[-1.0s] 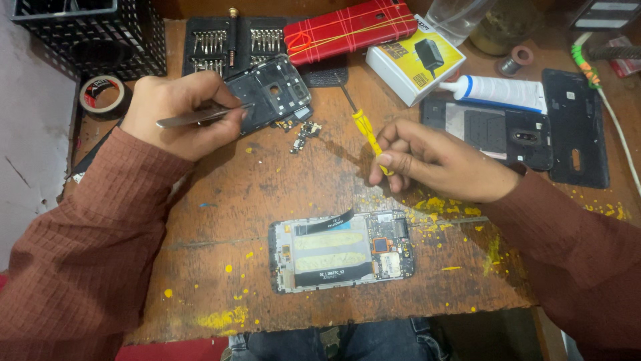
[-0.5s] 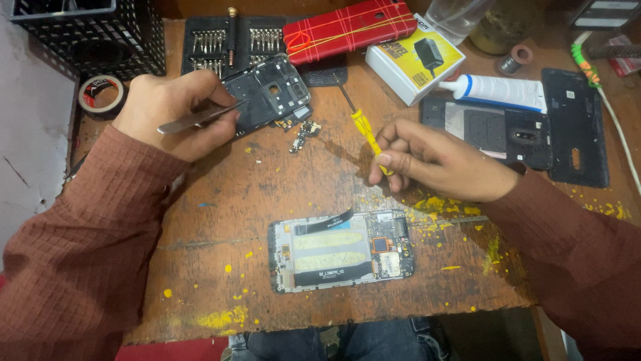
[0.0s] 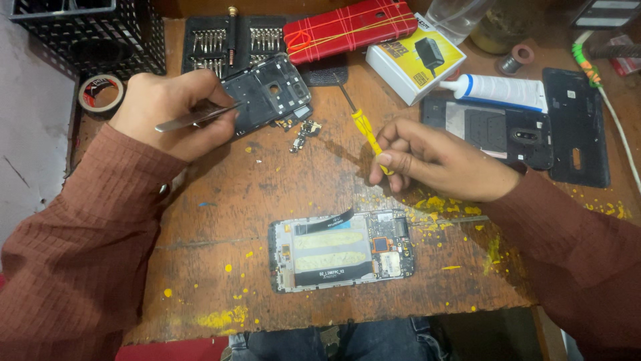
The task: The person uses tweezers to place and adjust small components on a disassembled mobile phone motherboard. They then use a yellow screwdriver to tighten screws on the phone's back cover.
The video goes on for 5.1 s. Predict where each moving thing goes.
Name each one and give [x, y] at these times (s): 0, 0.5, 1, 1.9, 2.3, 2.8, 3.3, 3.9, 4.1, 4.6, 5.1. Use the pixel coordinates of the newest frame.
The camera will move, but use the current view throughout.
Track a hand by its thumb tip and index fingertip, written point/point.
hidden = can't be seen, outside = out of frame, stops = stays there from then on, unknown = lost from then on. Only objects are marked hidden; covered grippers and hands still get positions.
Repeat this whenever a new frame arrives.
metal tweezers: [197, 116] [196, 122] [202, 131] [186, 123] [172, 136] [189, 128] [183, 121] [182, 120] [179, 119] [190, 125] [189, 125]
left hand: [232, 114]/[220, 101] [232, 116]/[222, 105] [235, 120]/[228, 112] [233, 117]/[217, 105] [221, 120]/[204, 117] [232, 122]/[214, 116] [225, 117]/[213, 111] [224, 114]/[214, 112] [223, 114]/[211, 108] [231, 125]/[220, 114] [230, 123]/[221, 115]

